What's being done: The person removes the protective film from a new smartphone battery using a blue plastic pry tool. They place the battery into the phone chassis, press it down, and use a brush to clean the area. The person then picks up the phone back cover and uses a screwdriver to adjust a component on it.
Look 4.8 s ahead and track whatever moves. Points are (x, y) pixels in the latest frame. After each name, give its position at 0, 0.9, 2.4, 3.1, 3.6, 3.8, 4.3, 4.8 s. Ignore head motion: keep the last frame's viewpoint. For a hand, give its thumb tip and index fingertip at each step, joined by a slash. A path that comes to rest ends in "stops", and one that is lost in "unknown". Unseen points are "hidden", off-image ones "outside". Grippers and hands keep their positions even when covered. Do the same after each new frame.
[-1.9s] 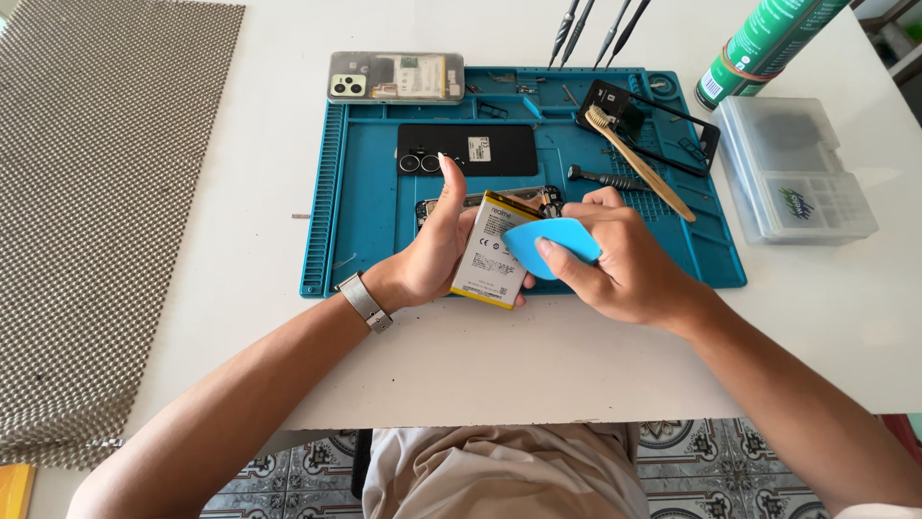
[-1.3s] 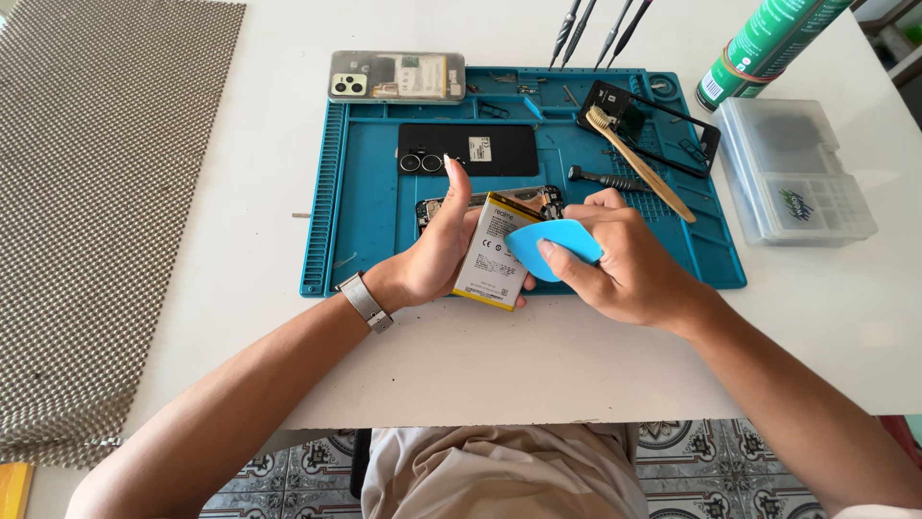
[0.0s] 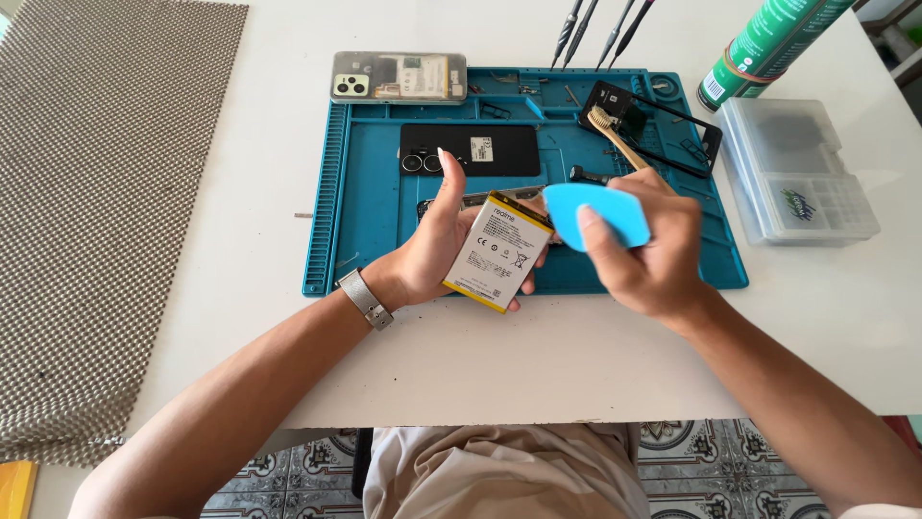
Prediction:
blue plastic pry tool: (595, 216) (538, 251) (546, 235) (543, 237) (541, 237) (543, 235) (540, 237) (535, 250)
left hand: (438, 155)/(550, 222) (455, 169)/(548, 242) (458, 171)/(542, 255) (457, 171)/(541, 247) (457, 170)/(542, 245) (457, 168)/(540, 248) (459, 170)/(543, 247) (455, 169)/(543, 231)
right hand: (586, 215)/(595, 230) (527, 262)/(539, 276) (538, 243)/(539, 254) (533, 244)/(540, 255) (531, 247)/(543, 264) (533, 244)/(539, 258) (529, 251)/(549, 271) (527, 265)/(536, 281)

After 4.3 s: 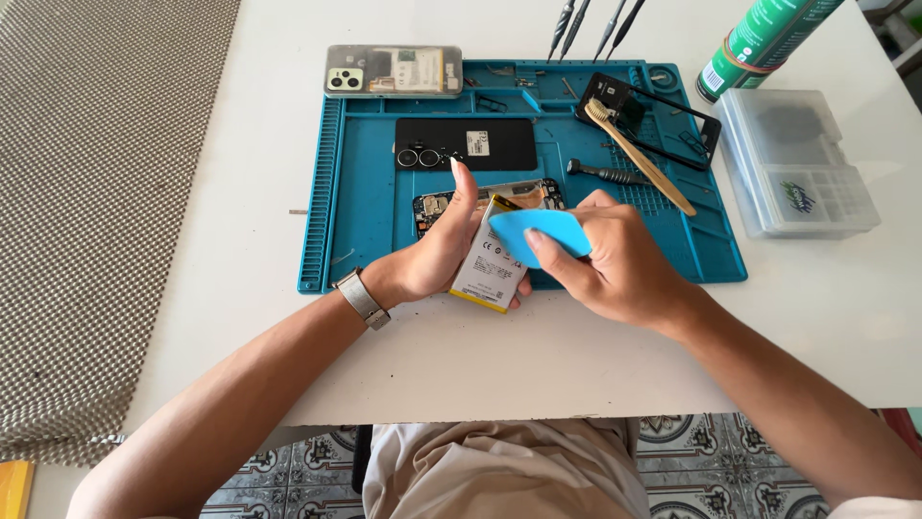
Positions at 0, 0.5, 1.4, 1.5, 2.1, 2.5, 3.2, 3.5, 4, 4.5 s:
white and yellow phone battery: (496, 254) (493, 256) (500, 250) (499, 251) (500, 250) (501, 247) (471, 224) (459, 221) (462, 229) (468, 226)
blue plastic pry tool: (539, 235) (534, 248) (518, 274) (515, 282) (518, 277) (519, 273) (532, 293) (545, 316) (525, 304) (506, 288)
left hand: (456, 167)/(542, 244) (453, 167)/(542, 228) (458, 173)/(529, 217) (457, 171)/(533, 217) (456, 174)/(529, 216) (453, 168)/(542, 206) (422, 132)/(529, 198) (422, 124)/(507, 189) (424, 181)/(475, 203) (431, 209)/(480, 190)
right hand: (528, 249)/(548, 269) (526, 263)/(535, 279) (514, 288)/(523, 286) (512, 296)/(515, 286) (513, 295)/(527, 296) (513, 289)/(526, 288) (519, 298)/(551, 313) (542, 332)/(555, 337) (521, 311)/(504, 302) (498, 299)/(495, 288)

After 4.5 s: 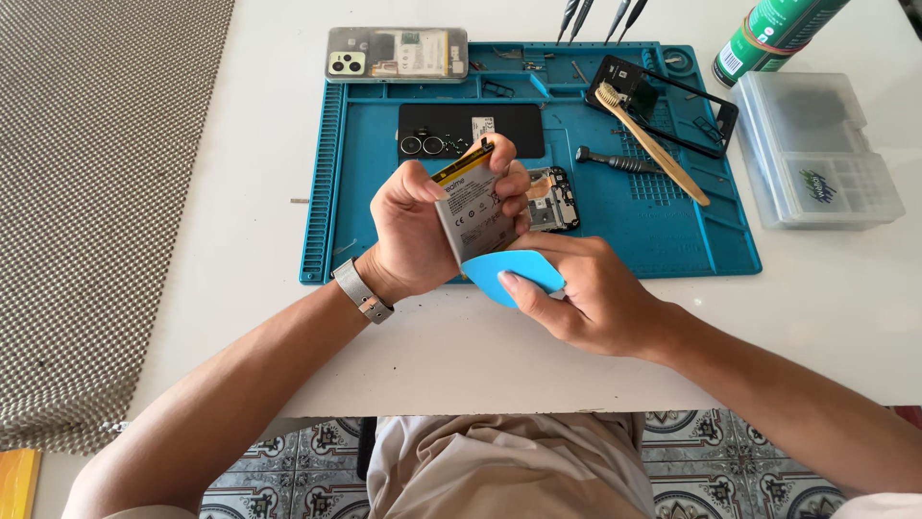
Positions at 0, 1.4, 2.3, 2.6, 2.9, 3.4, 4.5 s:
white and yellow phone battery: (474, 211) (474, 212) (473, 214) (480, 221) (481, 214) (487, 211) (492, 232)
blue plastic pry tool: (513, 275) (583, 240) (563, 241) (563, 241) (571, 220) (567, 217) (543, 252)
left hand: (435, 192)/(487, 172) (420, 176)/(493, 180) (425, 175)/(495, 184) (427, 181)/(498, 196) (488, 176)/(507, 152) (501, 172)/(509, 150) (521, 198)/(523, 184)
right hand: (504, 286)/(501, 274) (577, 236)/(584, 250) (550, 244)/(573, 262) (552, 243)/(577, 263) (565, 222)/(562, 237) (561, 228)/(555, 202) (540, 263)/(537, 245)

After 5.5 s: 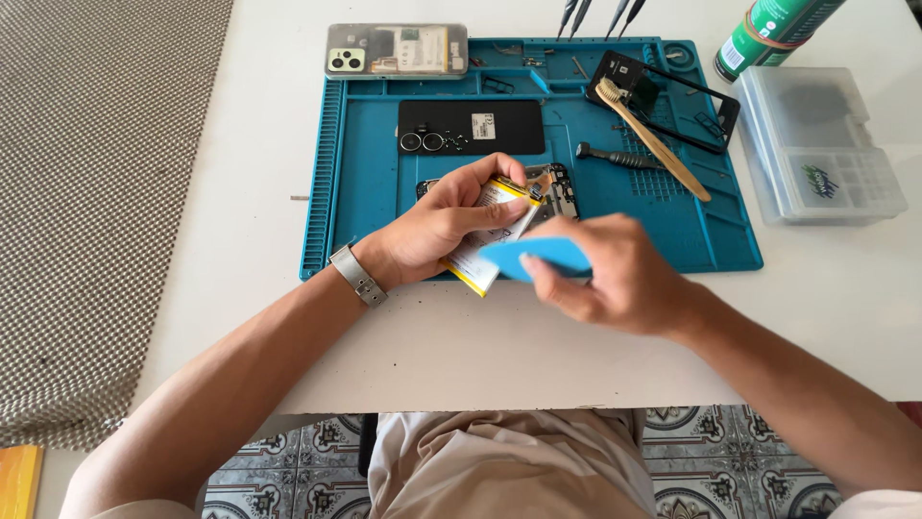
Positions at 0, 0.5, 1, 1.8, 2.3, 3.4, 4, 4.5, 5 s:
blue plastic pry tool: (536, 258) (566, 222) (560, 235) (550, 244) (551, 244) (552, 242) (549, 254) (515, 250) (505, 267)
left hand: (523, 207)/(522, 192) (519, 218)/(518, 200) (525, 204)/(522, 205) (523, 203)/(519, 209) (525, 203)/(521, 209) (521, 205)/(516, 208) (527, 201)/(518, 206) (521, 204)/(516, 209) (518, 201)/(510, 208)
right hand: (533, 270)/(534, 254) (555, 230)/(555, 219) (552, 240)/(553, 227) (545, 252)/(548, 237) (546, 255)/(546, 235) (544, 255)/(546, 233) (536, 269)/(537, 248) (531, 272)/(528, 244) (528, 278)/(519, 261)

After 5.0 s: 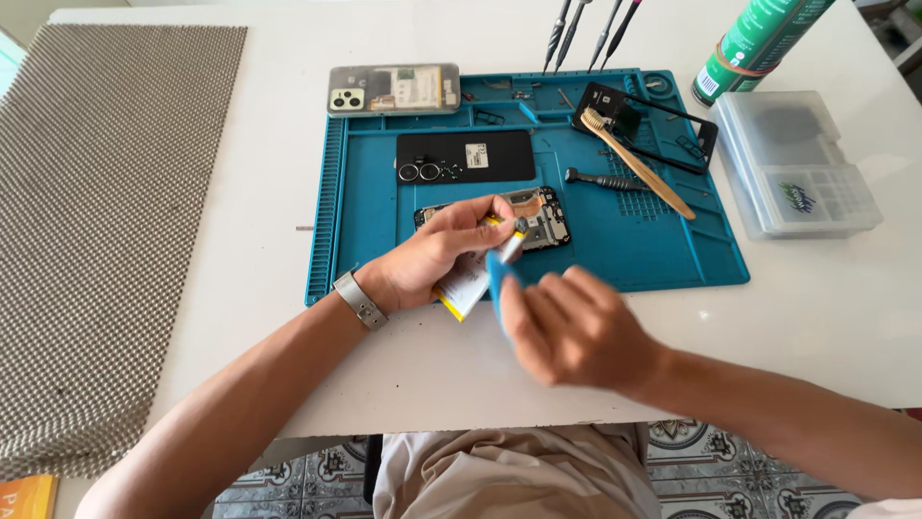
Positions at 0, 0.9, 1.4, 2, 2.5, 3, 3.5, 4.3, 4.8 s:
white and yellow phone battery: (477, 271) (481, 277) (477, 271) (453, 246) (454, 248) (461, 229) (476, 180) (564, 140) (538, 172)
blue plastic pry tool: (498, 287) (607, 176) (632, 124) (598, 147) (588, 166) (604, 195) (669, 199) stops
open phone chassis: (521, 216) (521, 216) (521, 216) (521, 216) (521, 216) (521, 216) (521, 216) (521, 216) (522, 240)
left hand: (508, 224)/(502, 232) (514, 232)/(508, 238) (501, 219)/(511, 237) (463, 182)/(487, 233) (483, 189)/(491, 231) (453, 169)/(451, 174) (459, 157)/(421, 166) (496, 283)/(474, 235) (524, 281)/(515, 250)
right hand: (521, 297)/(511, 280) (589, 186)/(603, 160) (664, 109)/(653, 168) (636, 129)/(623, 190) (597, 156)/(593, 207) (606, 177)/(615, 196) (556, 204)/(587, 127) (590, 161)/(593, 131) (566, 183)/(560, 163)

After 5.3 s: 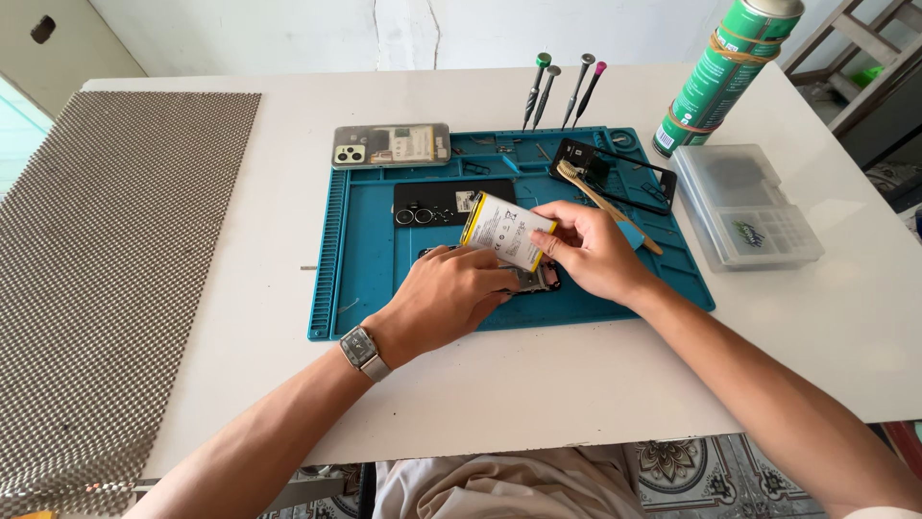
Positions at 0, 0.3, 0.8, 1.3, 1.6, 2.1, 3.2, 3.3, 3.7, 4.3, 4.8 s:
white and yellow phone battery: (509, 232) (509, 247) (507, 260) (503, 264) (504, 264) (504, 266) (504, 267) (504, 267) (506, 269) (508, 291) (510, 303)
open phone chassis: (527, 278) (527, 284) (522, 290) (459, 268) stops
left hand: (503, 301)/(509, 291) (504, 300)/(510, 293) (501, 299)/(494, 289) (461, 311)/(453, 230) (466, 312)/(456, 237) (465, 311)/(467, 239) (464, 311)/(469, 241) (464, 310)/(469, 240) (467, 312)/(469, 243) (471, 303)/(471, 284) (468, 313)/(472, 297)
right hand: (532, 237)/(523, 225) (529, 246)/(517, 231) (526, 254)/(509, 235) (524, 260)/(509, 237) (523, 262)/(514, 244) (520, 261)/(508, 243) (522, 262)/(512, 246) (521, 261)/(511, 244) (520, 270)/(514, 247) (551, 226)/(530, 263) (526, 261)/(504, 251)

